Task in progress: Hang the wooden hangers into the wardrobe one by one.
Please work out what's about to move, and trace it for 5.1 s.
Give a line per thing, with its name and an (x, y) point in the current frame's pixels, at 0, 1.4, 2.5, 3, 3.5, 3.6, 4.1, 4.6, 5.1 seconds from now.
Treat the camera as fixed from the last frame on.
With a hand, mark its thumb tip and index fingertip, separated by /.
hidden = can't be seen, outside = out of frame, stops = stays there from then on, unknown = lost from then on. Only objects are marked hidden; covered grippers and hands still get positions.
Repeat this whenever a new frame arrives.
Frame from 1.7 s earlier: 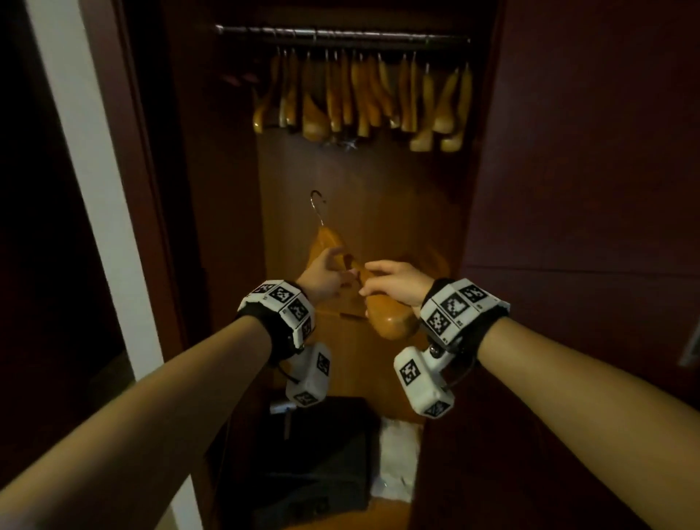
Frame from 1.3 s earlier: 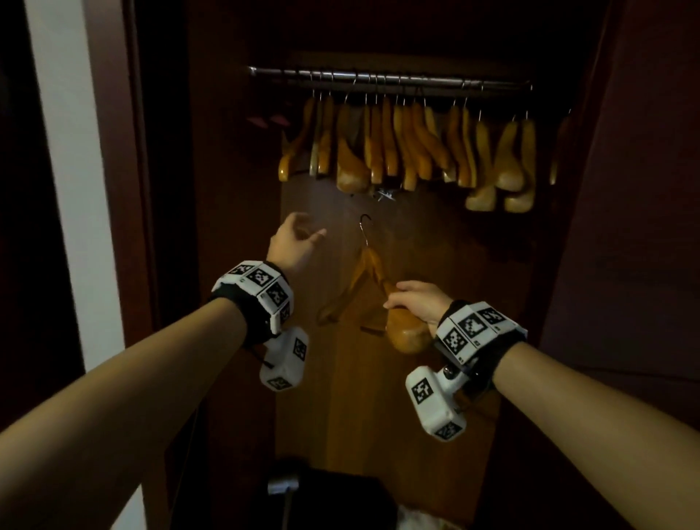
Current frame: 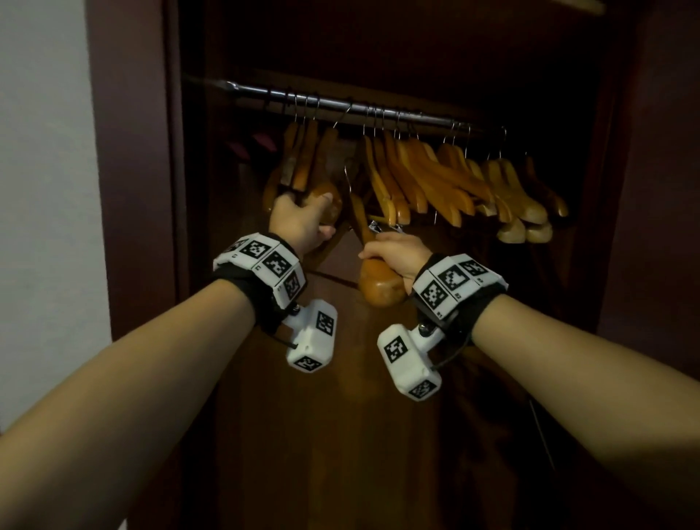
wide-shouldered wooden hanger: (366, 240) (377, 171) (382, 181) (393, 183) stops
bunch of mixed wooden hangers: (308, 173) (308, 166) (331, 173) (345, 174) stops
left hand: (332, 194)/(312, 191) (322, 193)/(300, 189) (352, 201)/(333, 203) (403, 265)/(394, 270) outside outside unknown
right hand: (360, 253)/(371, 241) (378, 172)/(385, 177) (383, 182)/(394, 189) (443, 231)/(430, 253) outside outside unknown

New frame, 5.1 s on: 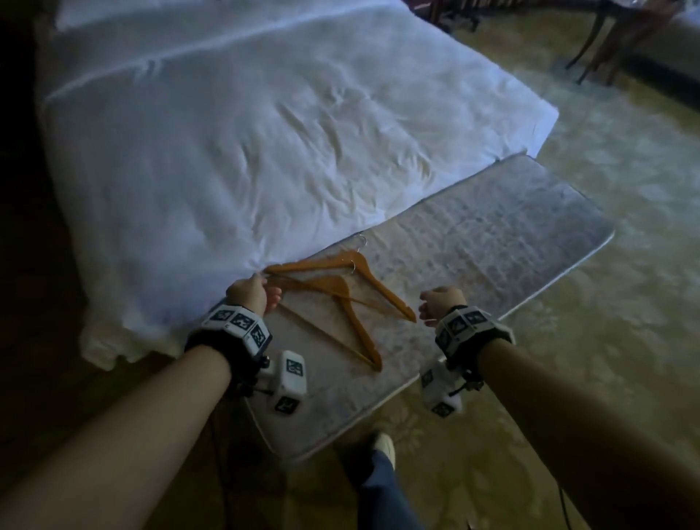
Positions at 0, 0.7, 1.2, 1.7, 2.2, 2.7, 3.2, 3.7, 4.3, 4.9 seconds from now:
slim wooden hanger with bar: (348, 268) (348, 268) (348, 264) (339, 197) (196, 147) outside hidden hidden hidden hidden
left hand: (255, 276)/(267, 284) (301, 312)/(310, 314) (299, 298)/(307, 301) (288, 237)/(297, 240) (207, 133)/(228, 152) outside unknown
right hand: (420, 293)/(416, 303) (406, 306)/(419, 311) (396, 282)/(398, 295) (402, 205)/(407, 222) (331, 128)/(349, 154) (34, 485)/(73, 471) unknown

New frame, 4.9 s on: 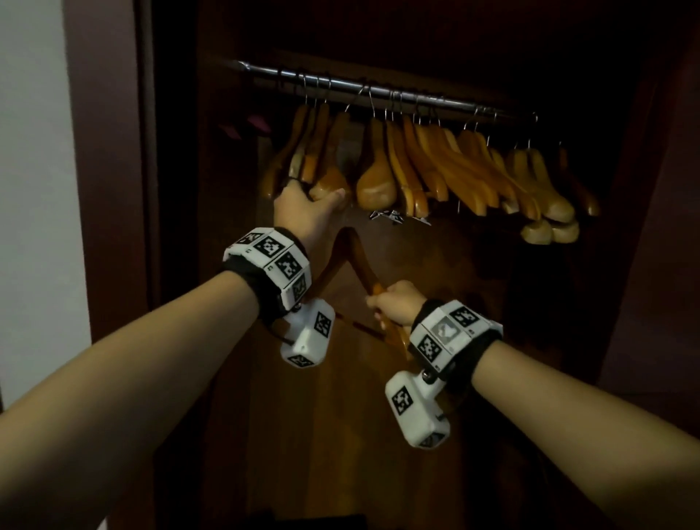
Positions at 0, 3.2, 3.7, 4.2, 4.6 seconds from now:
slim wooden hanger with bar: (352, 262) hidden (359, 147) (375, 150) hidden
bunch of mixed wooden hangers: (315, 158) (289, 152) (307, 157) (331, 171) hidden
left hand: (343, 184)/(322, 186) (320, 177)/(303, 171) (338, 185)/(315, 180) (441, 291)/(449, 284) outside

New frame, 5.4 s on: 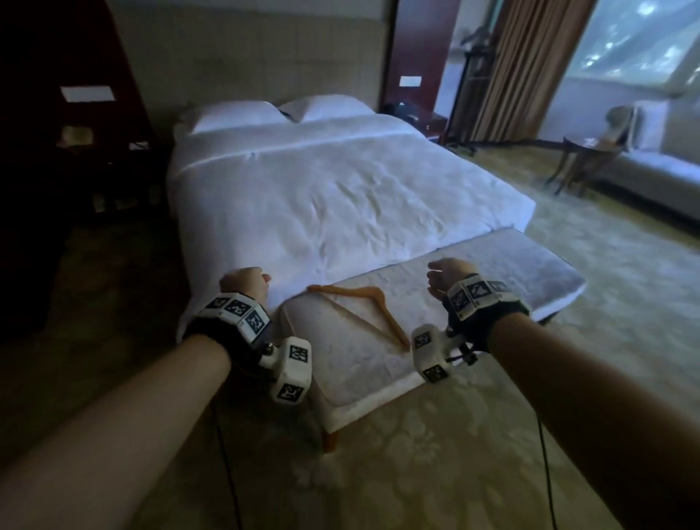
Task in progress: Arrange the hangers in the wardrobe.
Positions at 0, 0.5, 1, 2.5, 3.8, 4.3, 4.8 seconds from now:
slim wooden hanger with bar: (367, 305) (367, 305) (367, 305) (205, 207) hidden hidden hidden
left hand: (258, 273)/(273, 280) (320, 278)/(327, 277) (342, 306)/(347, 304) (234, 200)/(241, 205) unknown
right hand: (435, 265)/(426, 269) (429, 287)/(424, 292) (411, 310)/(412, 317) (301, 211)/(295, 201) unknown

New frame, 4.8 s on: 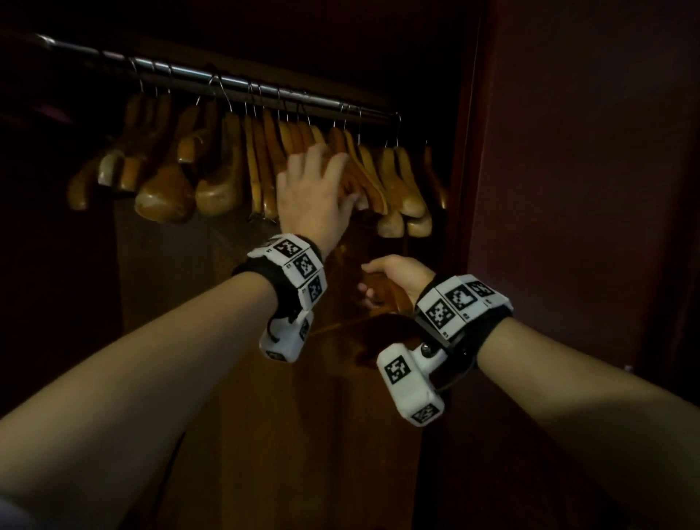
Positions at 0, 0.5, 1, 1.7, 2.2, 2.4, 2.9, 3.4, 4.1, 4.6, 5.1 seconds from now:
slim wooden hanger with bar: (361, 279) (358, 258) (346, 203) (339, 152) (330, 154) (327, 156) (330, 160) (336, 156) (332, 145) (332, 145) hidden
bunch of slim wooden hangers: (284, 158) (286, 162) (274, 159) (267, 158) (264, 156) (263, 157) (266, 158) (279, 147) (273, 146) (268, 147) (263, 149)
pale slim wooden hanger: (323, 142) (323, 157) (313, 153) (308, 156) (306, 155) (306, 156) (309, 159) (316, 168) (312, 157) (318, 156) (325, 156)
left hand: (352, 190)/(342, 152) (340, 211)/(348, 184) (320, 203)/(328, 179) (307, 206)/(317, 186) (301, 208)/(309, 187) (299, 212)/(304, 195) (308, 213)/(311, 186) (303, 182)/(303, 170) (293, 187)/(293, 177) (286, 188)/(289, 180) (284, 188)/(287, 180)
right hand: (361, 270)/(362, 276) (355, 240)/(357, 247) (345, 199)/(345, 203) (339, 157)/(339, 159) (330, 172)/(336, 163) (322, 177)/(331, 163) (325, 191)/(332, 165) (326, 187)/(333, 166) (303, 168)/(306, 166) (309, 195)/(320, 177) (316, 160)/(327, 140)

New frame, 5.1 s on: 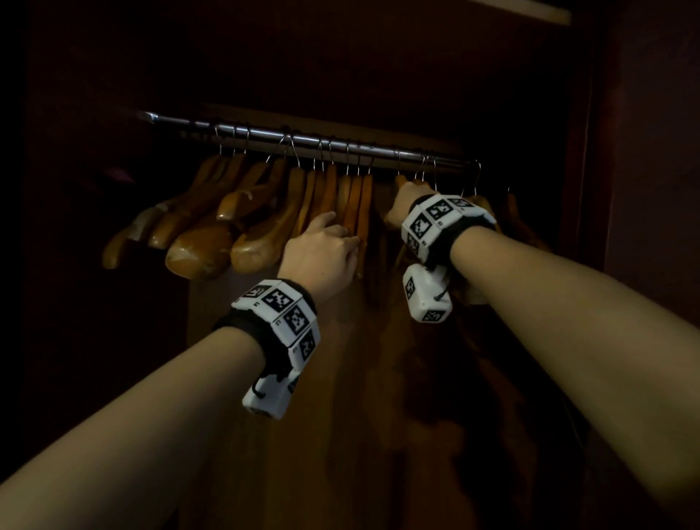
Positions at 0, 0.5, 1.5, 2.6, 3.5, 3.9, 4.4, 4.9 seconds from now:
bunch of slim wooden hangers: (334, 202) (341, 209) (361, 226) (366, 219) (347, 213) (335, 214) (336, 215) (340, 217)
pale slim wooden hanger: (398, 208) (413, 256) (415, 351) (442, 317) (444, 310) (424, 318) (417, 333) (427, 318)
left hand: (354, 243)/(356, 234) (366, 261)/(361, 245) (409, 370)/(404, 360) (417, 287)/(396, 250) (394, 242)/(377, 213) (383, 246)/(367, 217) (376, 258)/(359, 226) (383, 259)/(365, 227)
right hand: (389, 212)/(400, 190) (413, 238)/(418, 241) (414, 337)/(408, 333) (450, 306)/(433, 301) (469, 308)/(447, 306) (447, 318)/(425, 315) (439, 343)/(421, 338) (442, 328)/(426, 321)

